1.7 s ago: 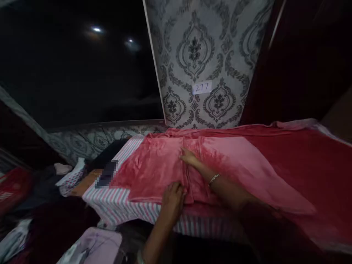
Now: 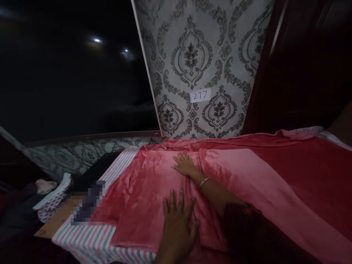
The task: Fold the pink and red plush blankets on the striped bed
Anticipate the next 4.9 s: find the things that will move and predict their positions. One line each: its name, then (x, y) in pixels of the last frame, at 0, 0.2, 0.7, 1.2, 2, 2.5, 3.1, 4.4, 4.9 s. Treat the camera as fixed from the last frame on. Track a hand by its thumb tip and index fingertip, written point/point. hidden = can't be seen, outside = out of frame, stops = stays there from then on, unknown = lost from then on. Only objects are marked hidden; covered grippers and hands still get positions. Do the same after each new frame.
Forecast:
left hand: (192, 221)/(194, 199) (194, 221)/(196, 199) (191, 230)/(184, 204) (164, 216)/(157, 195) (164, 217)/(162, 200) (190, 230)/(194, 210) (249, 241)/(236, 205) (244, 195)/(230, 176) (259, 235)/(250, 208)
right hand: (172, 166)/(173, 157) (172, 166)/(173, 157) (162, 180)/(161, 169) (148, 169)/(146, 162) (159, 168)/(159, 159) (172, 164)/(171, 157) (201, 158)/(199, 151) (254, 189)/(248, 176) (304, 238)/(286, 214)

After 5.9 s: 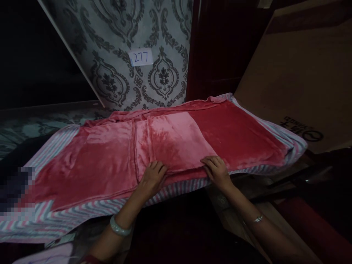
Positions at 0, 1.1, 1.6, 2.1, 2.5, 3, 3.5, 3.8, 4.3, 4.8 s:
pink plush blanket: (143, 150) (139, 152) (145, 148) (143, 148) (143, 147) (142, 147) (145, 141) (144, 145) (142, 151) (145, 150)
left hand: (166, 173)/(169, 169) (162, 155)/(165, 150) unknown
right hand: (204, 164)/(198, 161) (173, 158)/(169, 151) (154, 172)/(145, 158) (153, 171)/(145, 157) (154, 171)/(146, 158) (183, 154)/(182, 141) (184, 160)/(182, 145) (184, 158)/(182, 145) (180, 156)/(176, 145) (171, 169)/(164, 154)

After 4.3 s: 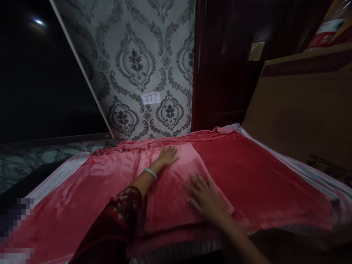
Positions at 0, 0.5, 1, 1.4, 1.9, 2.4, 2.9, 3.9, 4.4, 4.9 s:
pink plush blanket: (144, 187) (147, 186) (145, 189) (146, 190) (144, 189) (142, 192) (140, 194) (143, 196) (137, 196) (139, 196)
left hand: (180, 156)/(179, 149) (174, 152)/(170, 148) (167, 160)/(164, 152) (153, 168)/(153, 161) (123, 197)/(122, 183) (70, 219)/(66, 210) (47, 240)/(47, 238) (76, 242)/(73, 235) (76, 244)/(68, 240) (78, 238)/(75, 231)
right hand: (185, 199)/(181, 183) (174, 216)/(167, 195) (173, 214)/(168, 195) (170, 207)/(167, 193) (145, 223)/(145, 202) (147, 223)/(145, 203) (147, 222)/(144, 203) (68, 197)/(85, 177) (84, 198)/(88, 179) (96, 181)/(97, 165)

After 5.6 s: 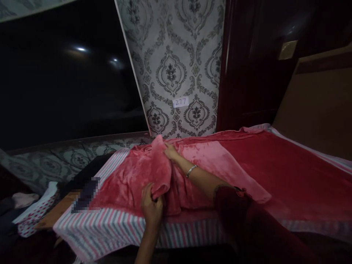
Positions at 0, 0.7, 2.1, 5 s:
pink plush blanket: (197, 175) (211, 169) (215, 166) (188, 174)
left hand: (155, 193)/(154, 183) (195, 199)/(202, 181) unknown
right hand: (159, 150)/(159, 143) (220, 150)/(217, 144) (248, 171)/(240, 165) (231, 162)/(230, 160)

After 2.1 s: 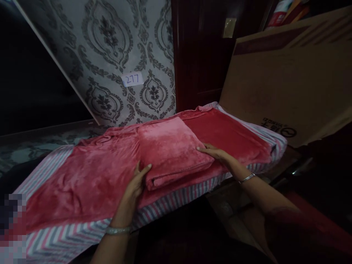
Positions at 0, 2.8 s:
pink plush blanket: (172, 149) (145, 162)
right hand: (196, 148)/(192, 144) (184, 142)/(184, 140)

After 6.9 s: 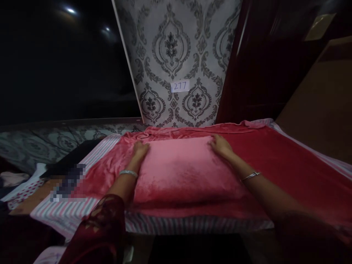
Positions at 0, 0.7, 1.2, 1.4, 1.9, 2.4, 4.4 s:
right hand: (206, 143)/(207, 139) (191, 151)/(192, 144) (225, 165)/(225, 156) (230, 179)/(231, 167) (236, 188)/(236, 180) (238, 193)/(240, 193) (245, 191)/(247, 195)

